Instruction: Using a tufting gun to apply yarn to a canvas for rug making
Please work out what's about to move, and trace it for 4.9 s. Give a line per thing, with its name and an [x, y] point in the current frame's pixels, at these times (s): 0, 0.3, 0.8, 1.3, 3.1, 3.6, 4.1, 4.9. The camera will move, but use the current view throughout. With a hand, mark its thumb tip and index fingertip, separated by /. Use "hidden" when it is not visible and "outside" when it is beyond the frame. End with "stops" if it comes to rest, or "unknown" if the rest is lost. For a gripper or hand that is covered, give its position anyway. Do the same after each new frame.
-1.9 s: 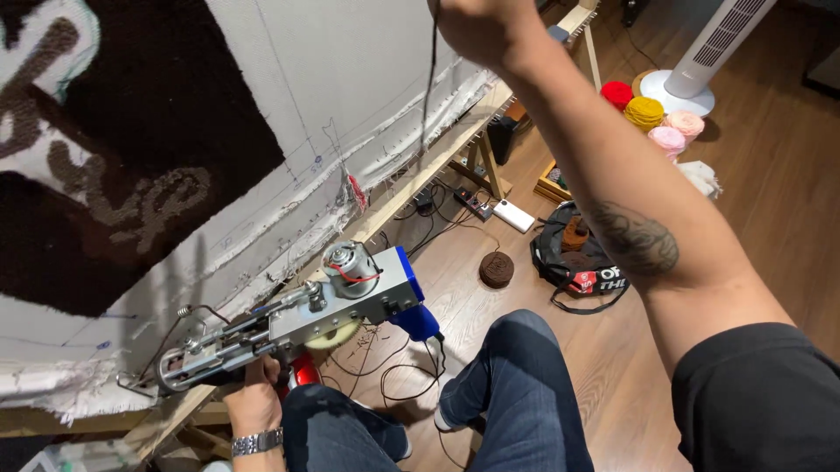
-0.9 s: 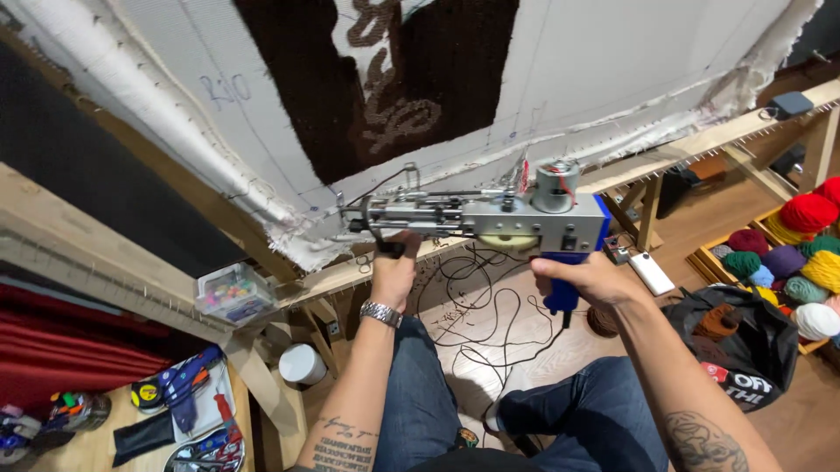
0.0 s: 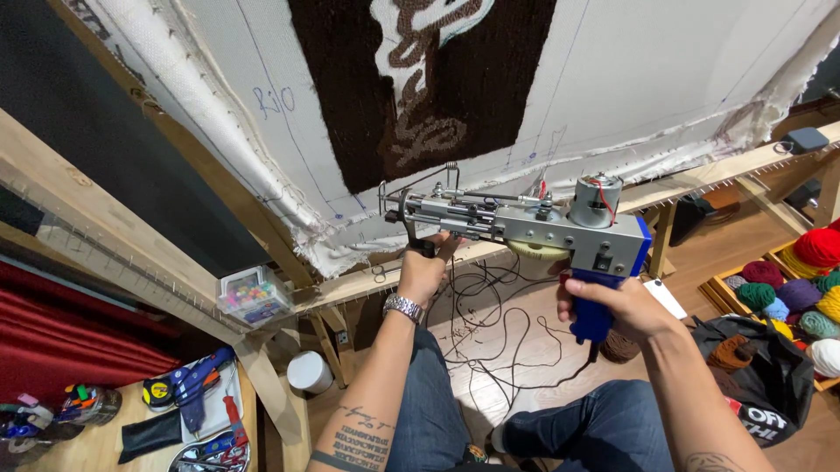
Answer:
silver and blue tufting gun: [545, 233] [548, 216] [511, 194] [507, 193] [466, 185] [463, 181] [467, 175] [472, 167]
left hand: [462, 242]/[452, 242] [474, 208]/[462, 205] [455, 186]/[448, 180] [450, 183]/[443, 180] [422, 166]/[417, 161] [420, 161]/[415, 153] [421, 156]/[418, 154] [408, 129]/[411, 130]
right hand: [566, 285]/[570, 300] [550, 269]/[563, 292] [514, 245]/[505, 244] [508, 245]/[499, 242] [451, 230]/[448, 227] [446, 220]/[443, 212] stops

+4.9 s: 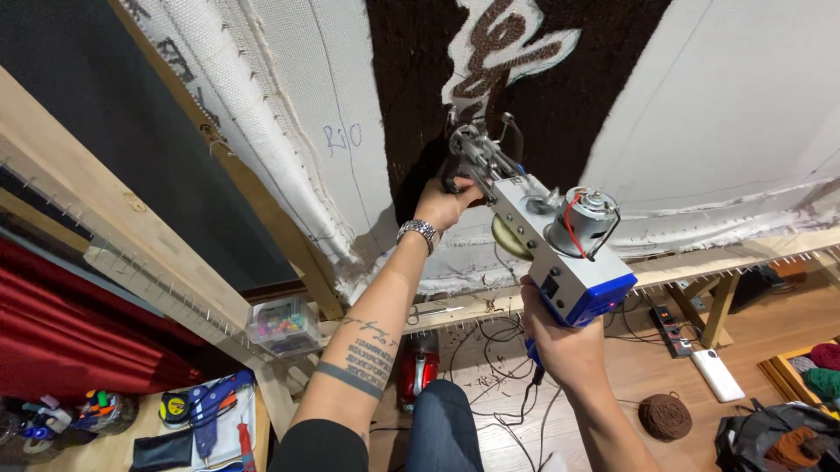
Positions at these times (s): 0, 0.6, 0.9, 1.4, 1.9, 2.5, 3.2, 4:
silver and blue tufting gun: [541, 227] [543, 223] [543, 228] [554, 225] [546, 219] [545, 214] [571, 222] [630, 283]
left hand: [466, 172]/[468, 174] [481, 178]/[483, 184] [487, 184]/[481, 185] [495, 191]/[492, 194] [489, 178]/[478, 182] [485, 169]/[477, 172] [504, 184]/[502, 188] [549, 262]/[525, 275]
right hand: [524, 294]/[521, 290] [528, 284]/[537, 291] [532, 292]/[529, 277] [544, 305]/[536, 294] [533, 289]/[525, 279] [534, 282]/[526, 277] [568, 297]/[567, 270] [649, 374]/[635, 347]

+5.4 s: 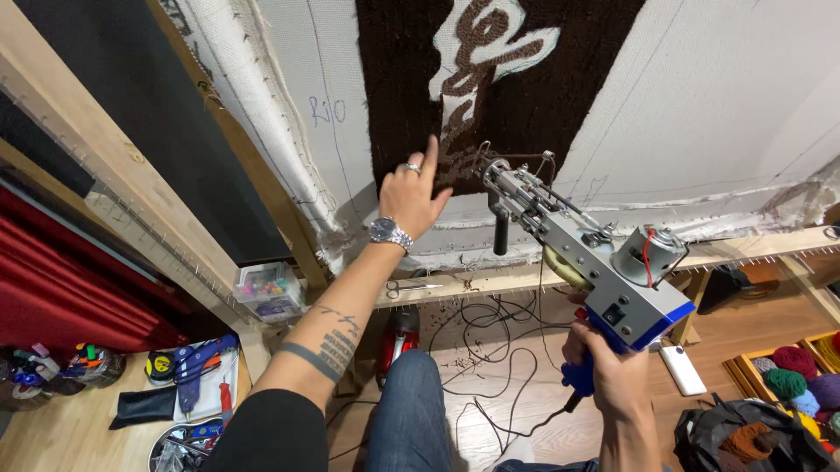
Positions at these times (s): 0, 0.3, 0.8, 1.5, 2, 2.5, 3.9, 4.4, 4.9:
silver and blue tufting gun: [587, 260] [588, 267] [566, 279] [538, 296] [542, 299] [548, 300] [476, 274] [487, 291] [490, 281]
left hand: [453, 189]/[433, 139] [455, 213]/[447, 188] [493, 266]/[484, 264] [462, 290]/[456, 305] [474, 300]/[471, 302] [478, 307]/[476, 308] [435, 275]/[425, 282] [436, 291]/[431, 288] [433, 283]/[429, 287]
right hand: [575, 326]/[584, 330] [578, 335]/[583, 328] [574, 350]/[571, 339] [567, 356]/[575, 383] [572, 360]/[573, 374] [580, 365]/[585, 362] [731, 317]/[737, 311] [692, 201]/[683, 195] [608, 300]/[598, 280]

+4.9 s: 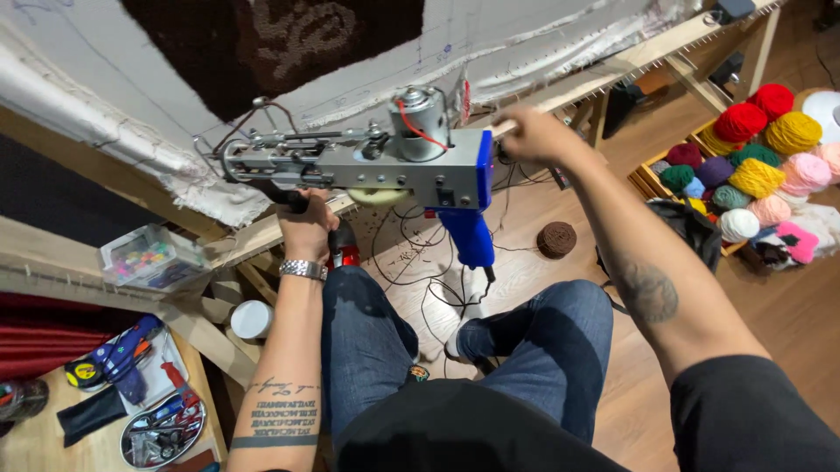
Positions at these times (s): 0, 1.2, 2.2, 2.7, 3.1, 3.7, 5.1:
silver and blue tufting gun: [383, 168] [423, 95] [392, 95] [380, 105] [386, 111] [385, 114] [370, 128]
left hand: [322, 189]/[318, 195] [321, 101]/[325, 117] [298, 100]/[297, 119] [285, 100]/[282, 124] [288, 98]/[279, 127] [286, 104]/[279, 133] [246, 110]/[247, 123]
right hand: [503, 148]/[491, 130] [437, 165]/[430, 156] [400, 167]/[392, 158] [380, 178]/[384, 177] [385, 178]/[394, 194] [382, 171]/[389, 192] [376, 198]/[387, 179]

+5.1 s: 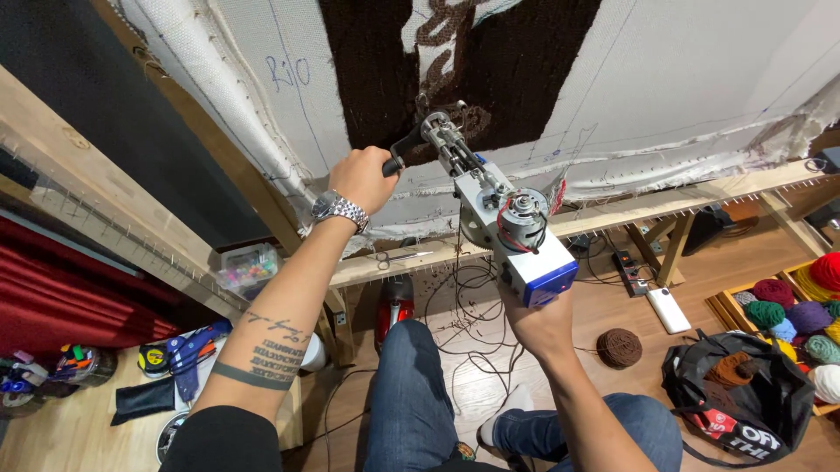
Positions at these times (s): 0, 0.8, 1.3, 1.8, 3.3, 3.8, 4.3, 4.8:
silver and blue tufting gun: [496, 212] [494, 209] [496, 208] [496, 208] [499, 208] [488, 200] [469, 190] [471, 186]
left hand: [389, 175]/[388, 185] [391, 174]/[387, 182] [390, 173]/[386, 181] [392, 173]/[388, 181] [392, 171]/[388, 178] [386, 163]/[385, 166] [375, 145]/[376, 147] [379, 147]/[375, 151]
right hand: [496, 274]/[508, 260] [497, 274]/[507, 260] [494, 271]/[509, 253] [497, 271]/[509, 253] [495, 270]/[508, 248] [487, 263]/[498, 244] [464, 254]/[471, 245] [455, 242]/[477, 225]

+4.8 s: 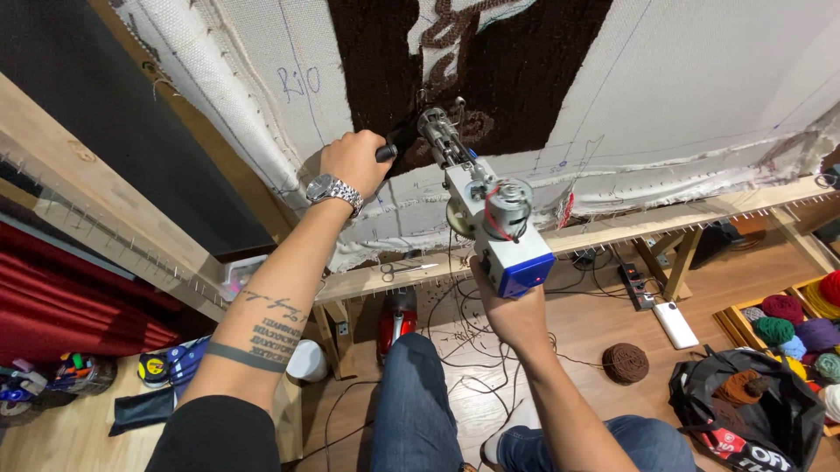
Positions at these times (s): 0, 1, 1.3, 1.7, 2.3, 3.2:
silver and blue tufting gun: [480, 205] [482, 197] [481, 196] [483, 192] [483, 190] [484, 182]
left hand: [386, 162]/[382, 166] [384, 149]/[383, 137] [384, 150]/[381, 136] [382, 145]/[380, 130] [380, 140]/[376, 139] [375, 128]/[378, 123]
right hand: [464, 264]/[486, 245] [463, 250]/[473, 243] [461, 248]/[478, 238] [458, 247]/[479, 232] [457, 243]/[472, 234] [464, 246]/[473, 233]

